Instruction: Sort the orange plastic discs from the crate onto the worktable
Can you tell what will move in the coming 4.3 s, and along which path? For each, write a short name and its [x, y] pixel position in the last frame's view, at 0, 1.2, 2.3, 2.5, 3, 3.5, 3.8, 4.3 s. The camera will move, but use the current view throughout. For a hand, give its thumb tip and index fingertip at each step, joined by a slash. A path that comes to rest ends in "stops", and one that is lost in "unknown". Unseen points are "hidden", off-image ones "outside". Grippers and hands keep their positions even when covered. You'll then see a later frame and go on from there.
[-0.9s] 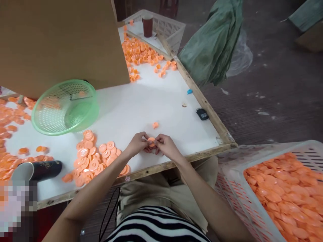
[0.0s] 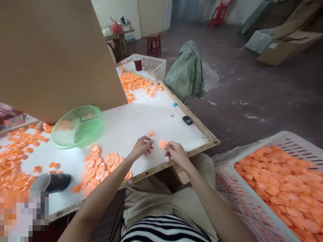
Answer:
orange plastic disc: hidden [120, 162] [146, 147] stops
small orange plastic cap: [151, 133] [151, 133] [148, 150] stops
left hand: [153, 140]/[150, 140] [122, 165]/[123, 160] [145, 149]/[145, 148] [147, 147]/[145, 149] [144, 148]/[145, 147] [145, 143]/[144, 146] [147, 144]/[144, 147] [149, 148]/[145, 145]
right hand: [166, 144]/[168, 150] [156, 151]/[153, 153] [148, 147]/[148, 146] [147, 147]/[147, 148] [148, 146]/[149, 148] [148, 139]/[150, 144] [148, 144]/[151, 149] [147, 147]/[149, 152]

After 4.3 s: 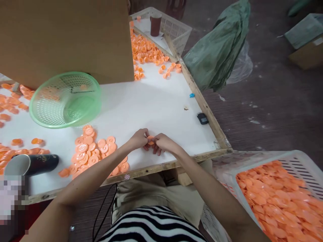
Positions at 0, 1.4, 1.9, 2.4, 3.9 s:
green plastic colander basket: [66, 100] [66, 100] [66, 100] [120, 98] [152, 41]
left hand: [152, 142]/[149, 139] [152, 139]/[149, 139] [75, 112]/[89, 116] [129, 132]/[134, 129] [164, 150]/[162, 144]

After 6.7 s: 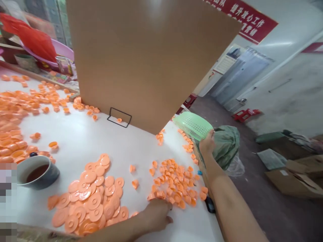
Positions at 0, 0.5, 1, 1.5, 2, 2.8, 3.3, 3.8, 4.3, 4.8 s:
green plastic colander basket: [194, 126] [194, 144] [201, 166] [174, 148] [158, 143] [133, 135] stops
small orange plastic cap: hidden hidden hidden hidden hidden hidden hidden [184, 231] outside outside
left hand: [173, 223]/[171, 212] [172, 223]/[171, 213] [172, 224]/[171, 215] [172, 226]/[170, 215] [172, 227]/[170, 215] [172, 227]/[171, 215] [167, 208]/[166, 202] [147, 204]/[155, 202] [151, 201]/[152, 199] [145, 223]/[148, 219]
right hand: [205, 138]/[214, 130] [208, 161]/[218, 149] [228, 187]/[241, 172] [198, 163]/[202, 148] unknown

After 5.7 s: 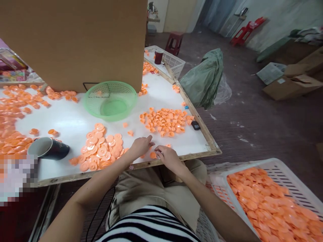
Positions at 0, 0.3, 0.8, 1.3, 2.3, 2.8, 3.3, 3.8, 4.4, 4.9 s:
left hand: [153, 144]/[150, 142] [152, 136]/[152, 133] [148, 136]/[148, 141] [136, 135]/[136, 134] [140, 133]/[143, 131] [147, 133]/[148, 130] [150, 129]/[153, 127] [148, 125]/[150, 124] [152, 130]/[153, 130] [151, 132]/[151, 131]
right hand: [157, 152]/[154, 152] [149, 158]/[151, 155] [155, 151]/[155, 157] [163, 140]/[161, 141] [169, 136]/[167, 133] [172, 137]/[172, 136] [167, 131]/[166, 130] [162, 132]/[162, 130] [173, 135]/[174, 132] [169, 136]/[169, 134]

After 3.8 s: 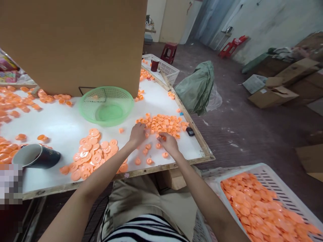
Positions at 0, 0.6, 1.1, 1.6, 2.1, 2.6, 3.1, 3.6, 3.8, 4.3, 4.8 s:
left hand: [145, 131]/[147, 130] [149, 136]/[150, 136] [148, 138]/[148, 136] [142, 143]/[143, 141] [138, 150]/[138, 148] [140, 153]/[141, 151] [143, 160]/[146, 160] [143, 159]/[146, 159] [143, 159]/[146, 159] [141, 159]/[143, 159] [111, 150]/[110, 145]
right hand: [159, 138]/[159, 136] [169, 141]/[170, 138] [165, 143]/[165, 140] [170, 139]/[168, 137] [180, 146]/[178, 145] [182, 148]/[185, 148] [178, 139]/[180, 137] [181, 137]/[182, 137] [180, 134]/[183, 132] [184, 136]/[186, 136] [185, 137]/[184, 137]

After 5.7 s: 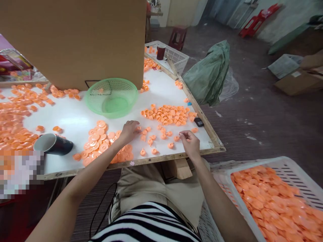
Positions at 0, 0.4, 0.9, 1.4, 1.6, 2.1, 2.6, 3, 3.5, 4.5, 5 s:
small orange plastic cap: [154, 151] [154, 151] [154, 151] [156, 151] [156, 151] [160, 149] stops
orange plastic disc: hidden [119, 141] [136, 145] [154, 148] [155, 147] [159, 145] stops
left hand: [138, 130]/[139, 125] [124, 144]/[124, 140] [137, 145]/[138, 145] [152, 150]/[152, 150] [152, 151]/[150, 152] [158, 149]/[158, 147] [162, 150]/[160, 148] [158, 147]/[159, 145] [159, 147]/[160, 145] [163, 144]/[160, 144] [162, 143]/[161, 144]
right hand: [181, 133]/[181, 134] [172, 137]/[171, 138] [166, 143]/[165, 145] [154, 147]/[158, 149] [155, 148]/[159, 150] [161, 145]/[161, 147] [161, 148]/[163, 149] [162, 146]/[164, 147] [165, 149]/[166, 149] [162, 146]/[165, 151] [162, 145]/[162, 149]

